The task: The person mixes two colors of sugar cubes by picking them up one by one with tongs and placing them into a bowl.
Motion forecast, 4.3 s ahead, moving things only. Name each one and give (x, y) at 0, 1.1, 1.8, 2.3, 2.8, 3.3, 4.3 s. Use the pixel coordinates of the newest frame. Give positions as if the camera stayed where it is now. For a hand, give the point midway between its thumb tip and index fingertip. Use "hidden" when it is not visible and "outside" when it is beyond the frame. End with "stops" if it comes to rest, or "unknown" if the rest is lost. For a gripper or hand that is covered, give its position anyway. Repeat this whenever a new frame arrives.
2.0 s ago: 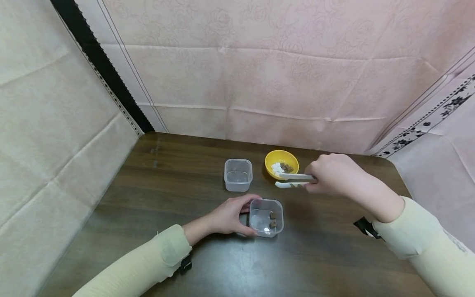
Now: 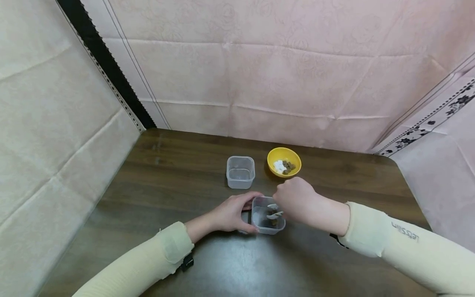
white-tipped metal tongs: (276, 211) (273, 213) (275, 209) (280, 205) (287, 195) (294, 179) (300, 164)
brown sugar cube: hidden hidden (270, 211) (270, 205) (275, 195) (281, 178) (288, 166)
right hand: (285, 208) (280, 209) (284, 207) (295, 206) (305, 199) (310, 184) (313, 166)

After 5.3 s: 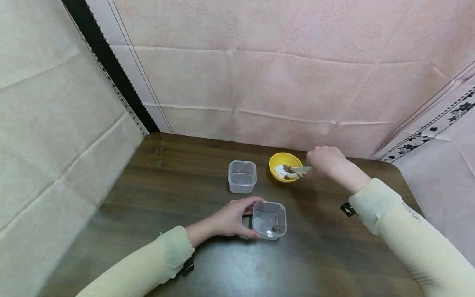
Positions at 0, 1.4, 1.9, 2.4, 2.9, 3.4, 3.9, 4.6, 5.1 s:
white-tipped metal tongs: (300, 171) (294, 196) (287, 210) (281, 218) (278, 222) (275, 222) (278, 213) (283, 205) (293, 194)
brown sugar cube: (275, 229) (275, 229) (275, 229) hidden hidden hidden (273, 214) (274, 206) (280, 193)
right hand: (309, 173) (308, 200) (299, 211) (292, 215) (286, 218) (282, 216) (288, 210) (300, 206) (311, 198)

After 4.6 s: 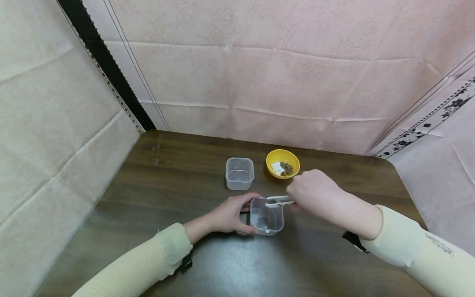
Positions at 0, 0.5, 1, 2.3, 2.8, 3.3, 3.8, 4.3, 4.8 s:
white-tipped metal tongs: (281, 201) (290, 190) (297, 174) (301, 165) (300, 165) (302, 161) (304, 165) (311, 171) (317, 179)
brown sugar cube: (271, 202) (277, 190) (284, 174) hidden hidden hidden hidden hidden hidden
left hand: (259, 214) (258, 215) (259, 215) (259, 215) (259, 215) (258, 215) (259, 214) (258, 212) (249, 205)
right hand: (297, 202) (307, 194) (311, 178) (311, 169) (311, 168) (313, 167) (312, 173) (320, 183) (325, 192)

